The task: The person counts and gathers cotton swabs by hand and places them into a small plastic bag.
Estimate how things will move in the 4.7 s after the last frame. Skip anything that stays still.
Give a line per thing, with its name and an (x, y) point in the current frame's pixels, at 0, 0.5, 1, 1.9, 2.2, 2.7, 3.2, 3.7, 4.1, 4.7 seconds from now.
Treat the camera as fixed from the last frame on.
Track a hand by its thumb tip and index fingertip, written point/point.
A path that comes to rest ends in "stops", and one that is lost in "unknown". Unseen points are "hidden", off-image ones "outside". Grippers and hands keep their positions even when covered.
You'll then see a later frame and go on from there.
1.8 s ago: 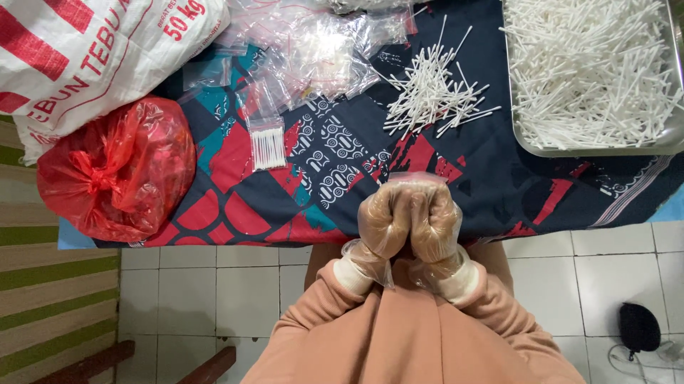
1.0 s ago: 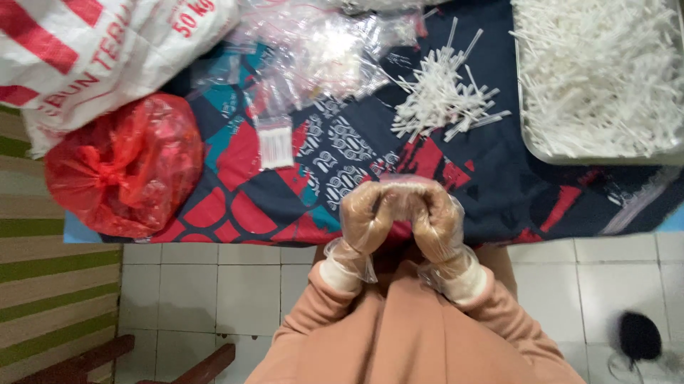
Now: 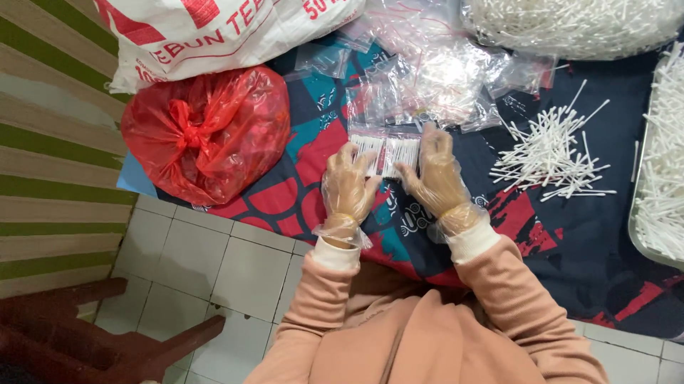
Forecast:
small clear bag of cotton swabs: (401, 155) (395, 154) (393, 150) (440, 170) stops
small clear bag of cotton swabs: (367, 150) (364, 145) (362, 144) (409, 163) stops
white cotton swab: hidden hidden hidden hidden hidden hidden (591, 204) (568, 250) (536, 245) (534, 246)
left hand: (378, 178)/(373, 156) (373, 176)/(371, 150) (372, 171)/(366, 148) (557, 199)/(557, 162) (546, 193)/(554, 154) (559, 192)/(556, 183) (561, 211)/(569, 173) (557, 257)/(558, 256) (535, 257)/(524, 259) (577, 192)/(562, 190)
right hand: (397, 164)/(424, 124) (387, 178)/(407, 144) (384, 173)/(395, 149) (561, 192)/(589, 170) (560, 193)/(580, 172) (569, 189)/(569, 184) (591, 208)/(605, 200) (592, 237)/(607, 230) (538, 225)/(542, 221) (574, 182)/(577, 178)

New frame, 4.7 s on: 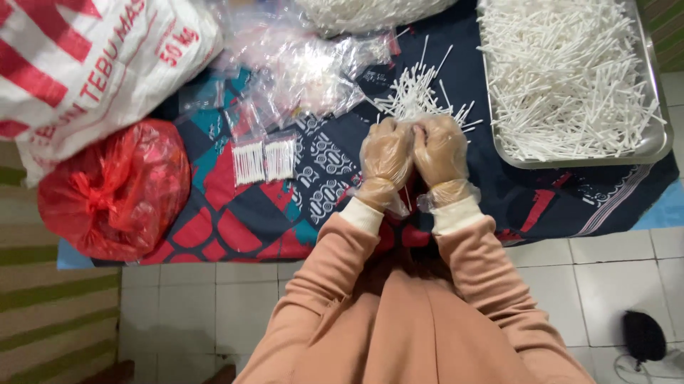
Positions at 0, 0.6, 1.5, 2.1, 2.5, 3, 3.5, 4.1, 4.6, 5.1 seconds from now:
white cotton swab: hidden hidden (416, 161) (419, 181) (412, 196) stops
white cotton swab: hidden hidden hidden hidden hidden hidden (430, 130) (420, 179) (411, 187) (412, 189)
left hand: (416, 135)/(405, 138) (400, 143)/(399, 138) (401, 153)/(402, 151) (417, 190)/(419, 187) (413, 193)/(401, 200) (408, 132)/(401, 127) (396, 137)/(391, 119) (418, 192)/(416, 190) (411, 183)/(397, 191) (405, 132)/(392, 127)
right hand: (416, 127)/(417, 123) (415, 132)/(414, 127) (425, 166)/(435, 160) (429, 167)/(437, 158) (409, 175)/(409, 167) (418, 134)/(420, 124) (434, 135)/(435, 136) (430, 157)/(435, 158) (411, 174)/(415, 169) (409, 129)/(413, 127)

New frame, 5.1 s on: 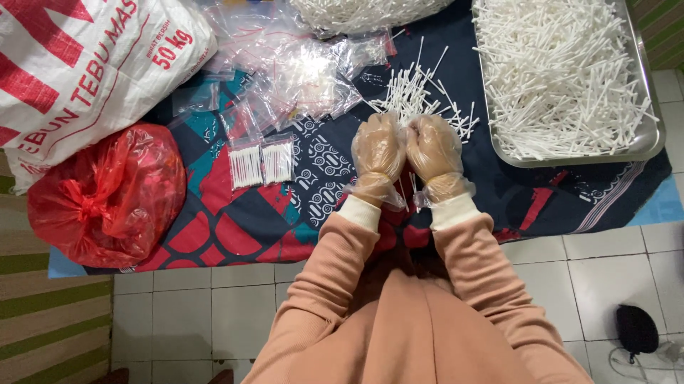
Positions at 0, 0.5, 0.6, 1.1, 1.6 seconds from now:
white cotton swab: hidden (414, 135) (416, 139) (413, 166) (422, 169)
left hand: (404, 133)/(391, 128) (384, 135)/(379, 145) (380, 138)/(377, 148) (407, 161)/(406, 157) (408, 179)/(411, 182)
right hand: (408, 130)/(411, 128) (413, 140)/(419, 144) (417, 141)/(422, 145) (422, 169)/(423, 169) (423, 174)/(430, 165)

